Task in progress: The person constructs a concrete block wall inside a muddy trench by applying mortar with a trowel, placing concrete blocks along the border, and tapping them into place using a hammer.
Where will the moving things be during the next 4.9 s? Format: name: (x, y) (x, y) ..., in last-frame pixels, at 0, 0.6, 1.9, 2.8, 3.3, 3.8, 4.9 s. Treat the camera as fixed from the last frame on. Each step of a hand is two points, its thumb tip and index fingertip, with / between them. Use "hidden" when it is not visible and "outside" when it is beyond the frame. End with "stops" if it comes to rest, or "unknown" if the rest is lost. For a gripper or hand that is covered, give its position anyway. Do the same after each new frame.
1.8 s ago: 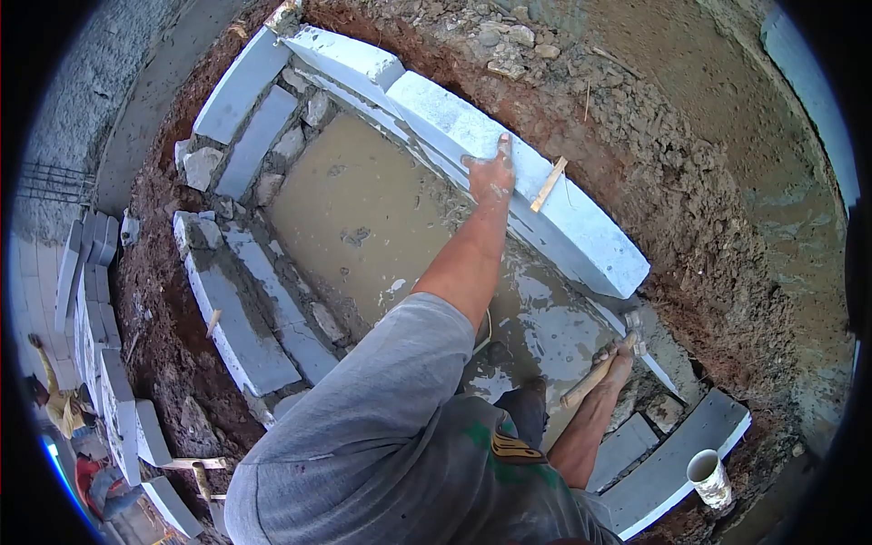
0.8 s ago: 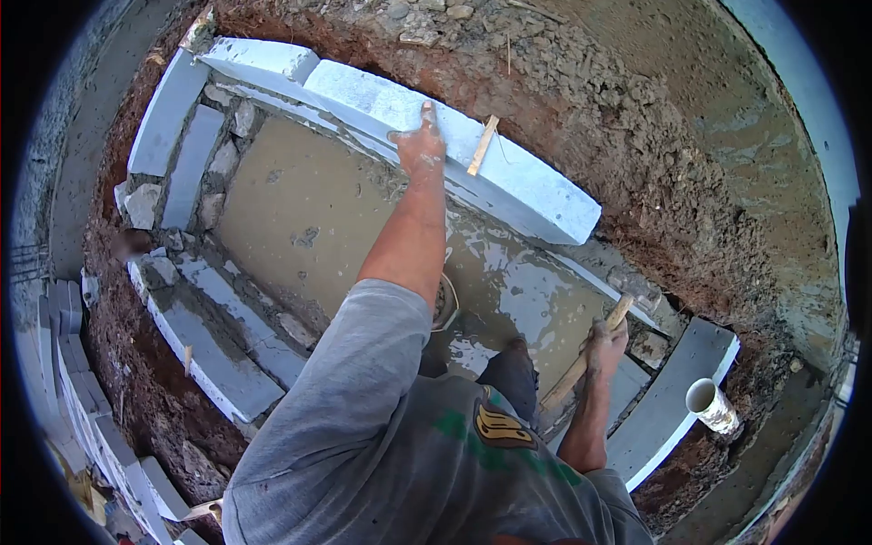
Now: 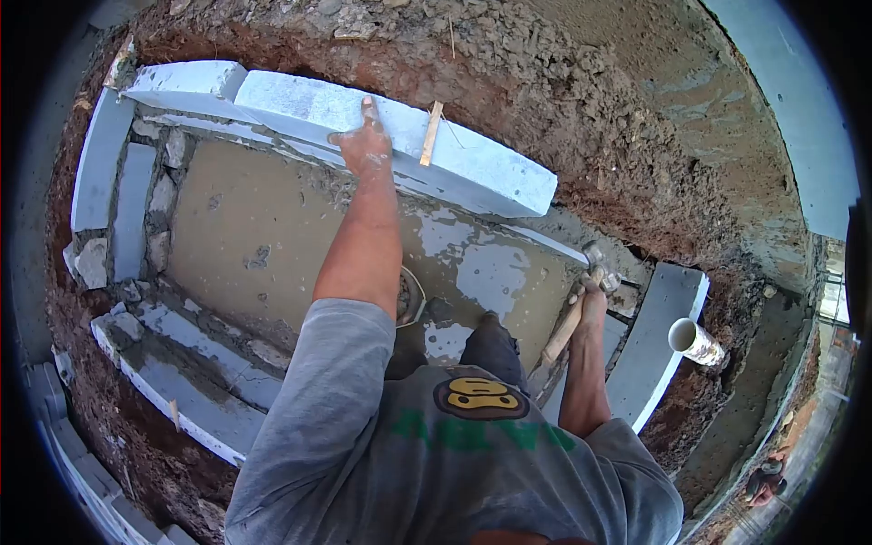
hammer with wooden handle: (576, 305) (568, 292) (332, 100) hidden hidden hidden hidden
long pale blue concrete block: (798, 109) (798, 109) (798, 109) (798, 109) (798, 109) (798, 109) (741, 222)
left hand: (372, 100)/(330, 144) (367, 100)/(326, 144) (381, 120)/(341, 139) (368, 100)/(326, 145) (364, 105)/(333, 143) (466, 233)/(459, 240) (694, 295)/(700, 290)
right hand: (584, 278)/(582, 283) (559, 279)/(560, 280) (341, 115)/(353, 95) unknown

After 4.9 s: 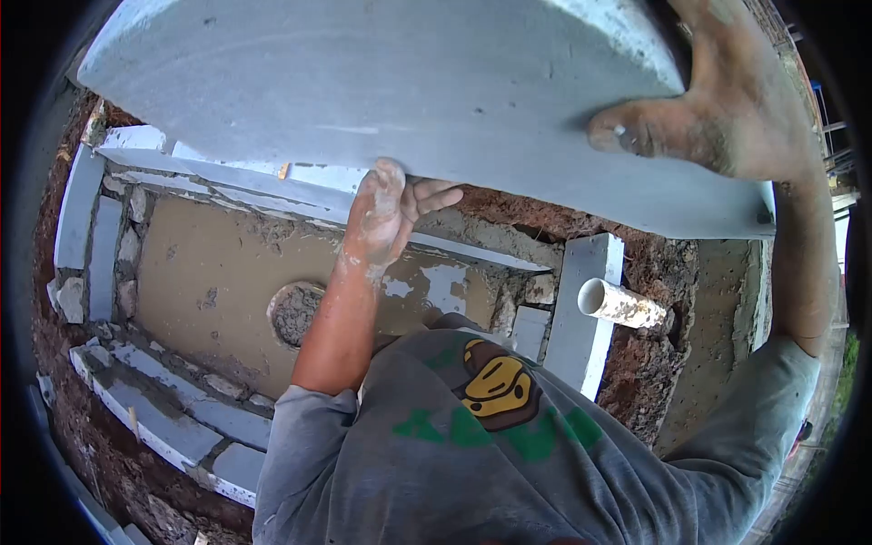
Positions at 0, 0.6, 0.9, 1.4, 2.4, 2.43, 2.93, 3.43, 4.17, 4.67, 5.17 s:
long pale blue concrete block: (422, 95) (442, 276) (468, 257) (477, 229) (483, 218) (483, 219) (502, 221) (497, 225) (503, 224) hidden hidden
left hand: (381, 167)/(425, 173) (399, 290)/(412, 286) (430, 275)/(440, 274) (457, 252)/(463, 250) (438, 234)/(440, 232) (433, 233)/(436, 230) (432, 199)/(423, 217) (436, 198)/(421, 218) (442, 201)/(434, 217) unknown
right hand: (598, 157)/outside (477, 288)/(458, 242) (501, 266)/(485, 226) (515, 250)/(507, 207) (510, 237)/(507, 195) (510, 237)/(507, 195) (513, 238)/(520, 197) (512, 236)/(527, 200) (392, 186)/(401, 157) unknown

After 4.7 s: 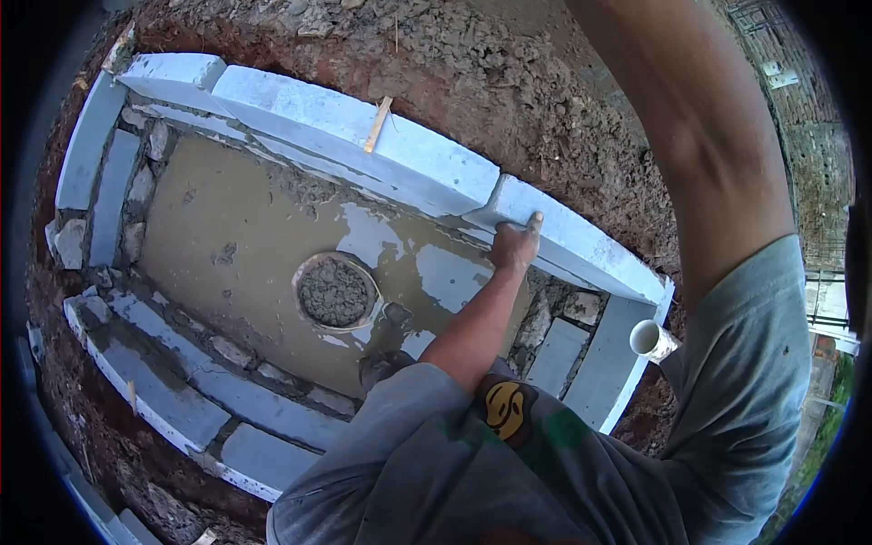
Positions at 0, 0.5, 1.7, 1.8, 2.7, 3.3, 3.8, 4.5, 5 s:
hammer with wooden handle: hidden hidden (583, 257) (565, 258) (608, 286) (595, 275) (572, 269) (596, 278) (593, 275)

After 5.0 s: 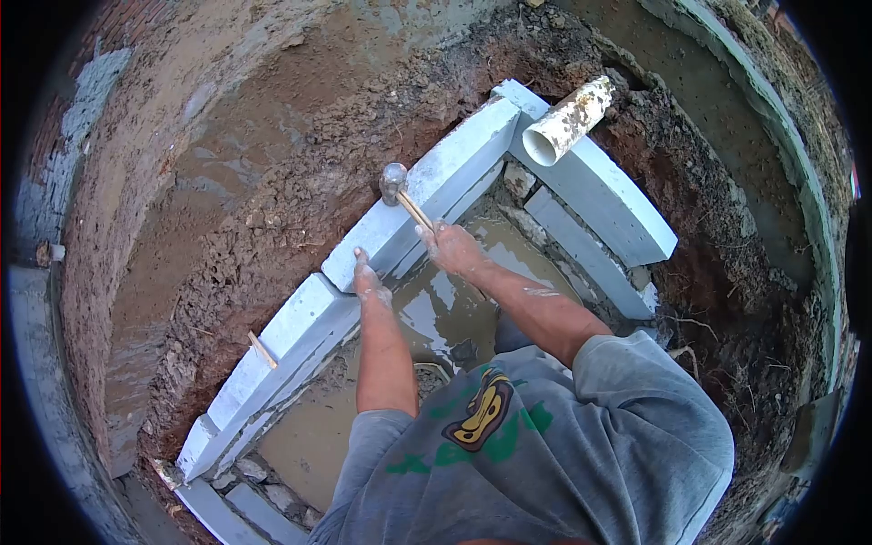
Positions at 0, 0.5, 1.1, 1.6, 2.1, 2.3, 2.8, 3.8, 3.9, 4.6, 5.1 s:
hammer with wooden handle: (420, 217) (419, 197) (450, 243) (514, 271) (504, 272) (503, 277) (420, 178) (160, 160) stops
long pale blue concrete block: (425, 188) (419, 198) (424, 192) (421, 197) (421, 196) (421, 199) (412, 208) stops
left hand: (357, 248)/(366, 261) (357, 246)/(366, 259) (357, 248)/(365, 262) (370, 245)/(387, 254) (372, 239)/(387, 251) (375, 244)/(389, 254) (368, 331)/(376, 338) (456, 430)/(466, 425) (436, 417)/(448, 413) (454, 470)/(464, 464) (466, 504)/(469, 493)
right hand: (424, 231)/(439, 236) (419, 219)/(431, 223) (459, 270)/(469, 261) (524, 298)/(531, 290) (519, 299)/(524, 290) (519, 304)/(524, 294) (448, 202)/(452, 182) (196, 234)/(188, 222) (288, 312)/(280, 303) (405, 413)/(400, 406) (393, 467)/(386, 459)

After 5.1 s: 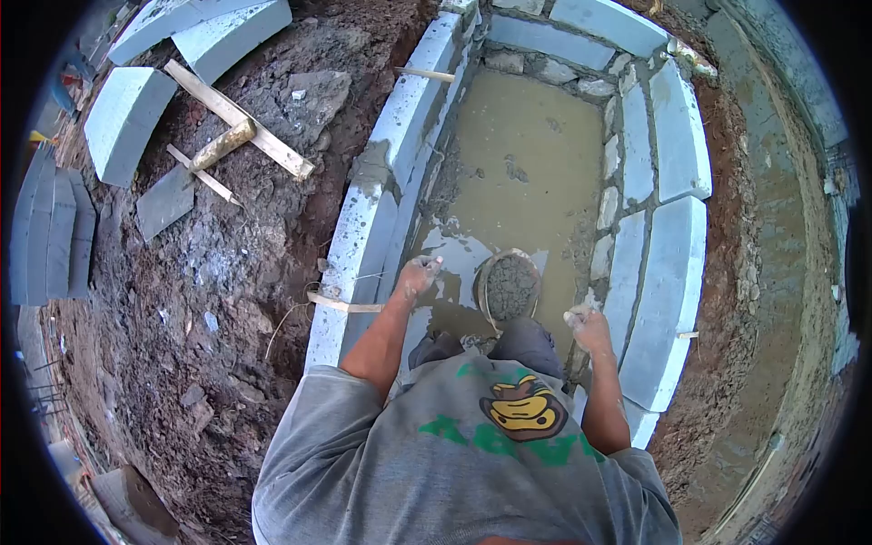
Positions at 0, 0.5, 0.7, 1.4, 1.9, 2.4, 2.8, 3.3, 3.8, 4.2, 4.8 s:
left hand: (438, 260)/(435, 266) (415, 381)/(413, 388) (436, 411)/(437, 417) (459, 435)/(466, 436) (424, 456)/(434, 454) (393, 455)/(396, 450) (354, 466)/(354, 450) (365, 440)/(366, 425) (398, 411)/(401, 404) (400, 418)/(405, 414) (392, 421)/(396, 418)
right hand: (567, 315)/(571, 313) (595, 278)/(597, 275) (585, 286)/(587, 280) (561, 283)/(566, 280) (511, 319)/(516, 313) (449, 373)/(452, 359) (461, 371)/(468, 359) (495, 350)/(500, 345) (531, 320)/(536, 322) (491, 311)/(498, 310) (504, 349)/(511, 349)

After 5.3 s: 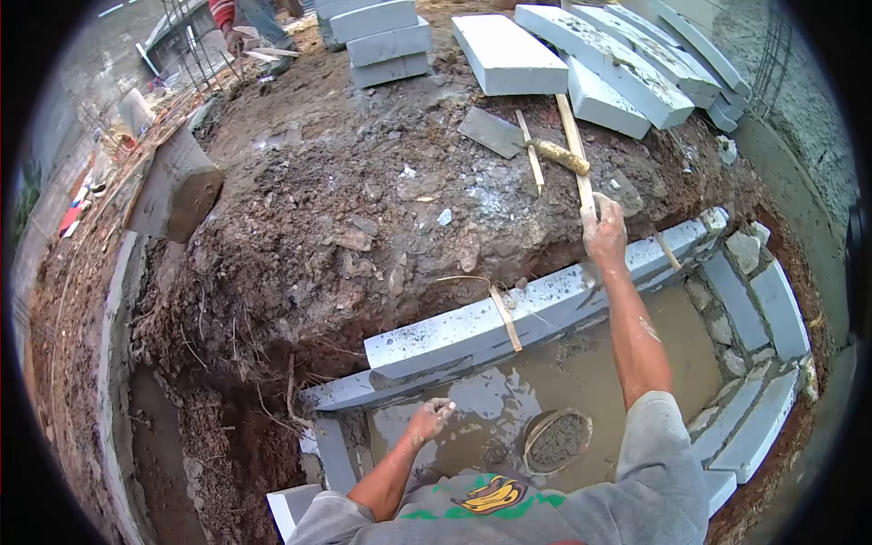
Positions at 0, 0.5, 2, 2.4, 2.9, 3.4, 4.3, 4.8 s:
metal trowel with wooden handle: (519, 142) (517, 141) (485, 422) (511, 429) (570, 459) (557, 455) (562, 454) (496, 432)
left hand: (453, 407)/(446, 405) (410, 436)/(407, 438) (461, 433)/(453, 432) (477, 435)/(471, 434) (528, 425)/(521, 427) (548, 426)/(537, 423) (536, 430)/(529, 424) (490, 408)/(482, 405)
right hand: (587, 215)/(596, 203) (553, 159)/(556, 148) (485, 438)/(491, 436) (510, 450)/(518, 447) (554, 475)/(563, 474) (544, 469)/(550, 469) (548, 468)/(553, 467) (492, 441)/(493, 443)

